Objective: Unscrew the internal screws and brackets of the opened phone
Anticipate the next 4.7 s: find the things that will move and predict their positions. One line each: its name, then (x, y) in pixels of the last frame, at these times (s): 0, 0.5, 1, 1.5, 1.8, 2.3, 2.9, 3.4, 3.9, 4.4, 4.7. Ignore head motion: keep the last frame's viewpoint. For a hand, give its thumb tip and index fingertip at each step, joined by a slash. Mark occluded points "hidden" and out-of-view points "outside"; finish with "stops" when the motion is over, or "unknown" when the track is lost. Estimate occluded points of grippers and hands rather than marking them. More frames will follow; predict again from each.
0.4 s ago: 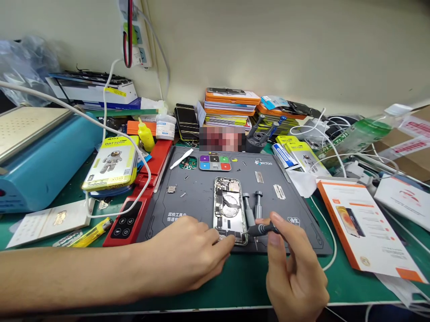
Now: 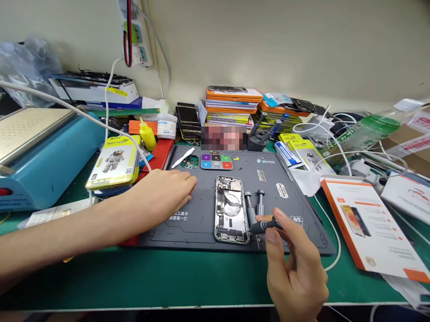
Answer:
dark gray precision screwdriver: (265, 226) (268, 228) (267, 228) (268, 226) (285, 227) (271, 228) (268, 226) stops
left hand: (187, 193)/(184, 194) (197, 193)/(193, 201) (226, 230)/(215, 237) (239, 229)/(225, 228) (232, 227)/(227, 228) (231, 233)/(231, 237) (231, 236)/(231, 235) (233, 234)/(231, 242) (233, 241)/(233, 242) (234, 239)/(233, 242) (234, 243)/(235, 245)
right hand: (265, 232)/(284, 218) (267, 232)/(287, 219) (259, 232)/(286, 219) (261, 232)/(287, 212) (288, 230)/(313, 208) (278, 230)/(294, 207) (273, 227)/(288, 207) (274, 227)/(287, 207) (274, 227)/(283, 205) stops

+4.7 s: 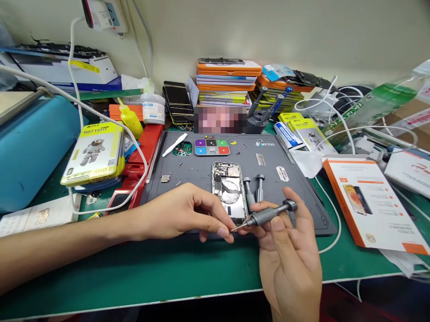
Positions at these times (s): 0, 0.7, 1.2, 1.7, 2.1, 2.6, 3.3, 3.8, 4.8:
dark gray precision screwdriver: (269, 214) (274, 224) (277, 221) (278, 223) (270, 223) (262, 217) (255, 218) (255, 218) (253, 223)
left hand: (235, 234)/(236, 235) (223, 207)/(225, 215) (219, 210)/(225, 218) (218, 211)/(225, 217) (218, 211)/(224, 216) (219, 212)/(224, 218) (219, 212)/(224, 217) (220, 213)/(224, 217) (186, 233)/(197, 239)
right hand: (279, 214)/(287, 189) (262, 224)/(297, 202) (266, 223)/(298, 201) (266, 223)/(309, 206) (259, 226)/(290, 206) (251, 224)/(273, 201) (258, 227)/(275, 213) (266, 229)/(274, 208) (261, 230)/(274, 217)

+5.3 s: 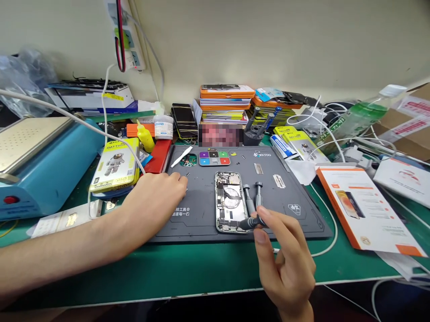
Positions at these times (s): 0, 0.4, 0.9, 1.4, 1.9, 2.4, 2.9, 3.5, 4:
dark gray precision screwdriver: (253, 222) (253, 218) (255, 214) (256, 215) (256, 216) (257, 213) (258, 212) (259, 211) (254, 215)
small square metal bracket: (174, 186) (174, 186) (175, 186) (193, 212) (205, 220) (205, 219) (206, 214) (214, 211) (220, 213)
left hand: (177, 189)/(172, 192) (167, 186)/(165, 190) (173, 190)/(168, 185) (188, 212)/(186, 210) (201, 225)/(203, 219) (203, 223)/(205, 221) (205, 216)/(209, 214) (213, 216)/(219, 209) (220, 217)/(224, 210)
right hand: (257, 229)/(264, 211) (257, 226)/(267, 206) (258, 224)/(271, 200) (256, 224)/(268, 200) (257, 224)/(270, 201) (258, 222)/(272, 197) (256, 221)/(272, 195) (256, 222)/(274, 195) (254, 223)/(268, 202)

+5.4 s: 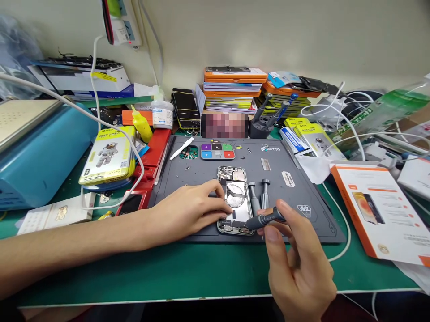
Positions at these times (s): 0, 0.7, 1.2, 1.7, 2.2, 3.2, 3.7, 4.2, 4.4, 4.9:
dark gray precision screwdriver: (265, 219) (261, 216) (263, 212) (261, 212) (277, 213) (261, 211) (237, 206) (222, 206) (218, 203) (204, 204)
left hand: (225, 213)/(231, 213) (223, 214)/(226, 203) (225, 214)/(230, 209) (223, 213)/(226, 214) (225, 215)/(219, 217) (225, 228)/(224, 216) (222, 226)/(224, 216) (221, 225)/(223, 216) (220, 226)/(222, 217) (221, 225)/(213, 224)
right hand: (265, 226)/(286, 206) (267, 226)/(287, 206) (265, 226)/(287, 201) (265, 226)/(286, 200) (267, 222)/(288, 199) (250, 226)/(273, 204) (245, 222)/(253, 194) (241, 221)/(229, 206) (237, 218)/(228, 204) (231, 216)/(225, 204)

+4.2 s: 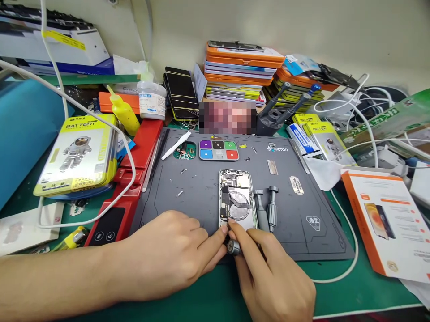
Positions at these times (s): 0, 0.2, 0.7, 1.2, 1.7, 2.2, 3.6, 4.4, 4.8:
dark gray precision screwdriver: (233, 245) (231, 243) (223, 242) (231, 247) (324, 217) (303, 209) (269, 208) stops
silver grooved precision screwdriver: (272, 208) (272, 208) (272, 208) (272, 208) (272, 208) (272, 208) (283, 204) (188, 184) (206, 186)
left hand: (225, 250)/(226, 233) (223, 252)/(225, 235) (224, 250)/(213, 244) (224, 250)/(221, 234) (220, 246)/(223, 235) (224, 248)/(224, 238) (213, 288)/(201, 283) (217, 297)/(204, 279) (219, 285)/(204, 280)
right hand: (247, 241)/(233, 223) (243, 238)/(232, 220) (236, 236)/(229, 220) (242, 240)/(230, 224) (314, 214)/(348, 180) (293, 211)/(316, 186) (268, 199)/(271, 205) (193, 186)/(181, 173) (213, 185)/(207, 164)

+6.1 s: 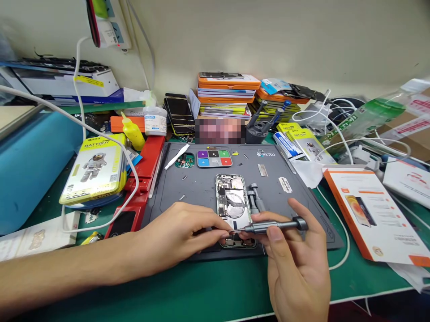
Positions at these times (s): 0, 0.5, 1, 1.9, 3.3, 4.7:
silver grooved precision screwdriver: (274, 226) (276, 226) (274, 226) (270, 227) (244, 222) (243, 222)
left hand: (225, 233)/(233, 236) (226, 231)/(231, 234) (225, 231)/(232, 236) (222, 239)/(236, 245) (217, 227)/(219, 229) (220, 227)/(223, 227)
right hand: (276, 222)/(290, 200) (278, 225)/(291, 202) (274, 226)/(287, 200) (273, 225)/(284, 198) (235, 230)/(250, 205) (255, 233)/(260, 215)

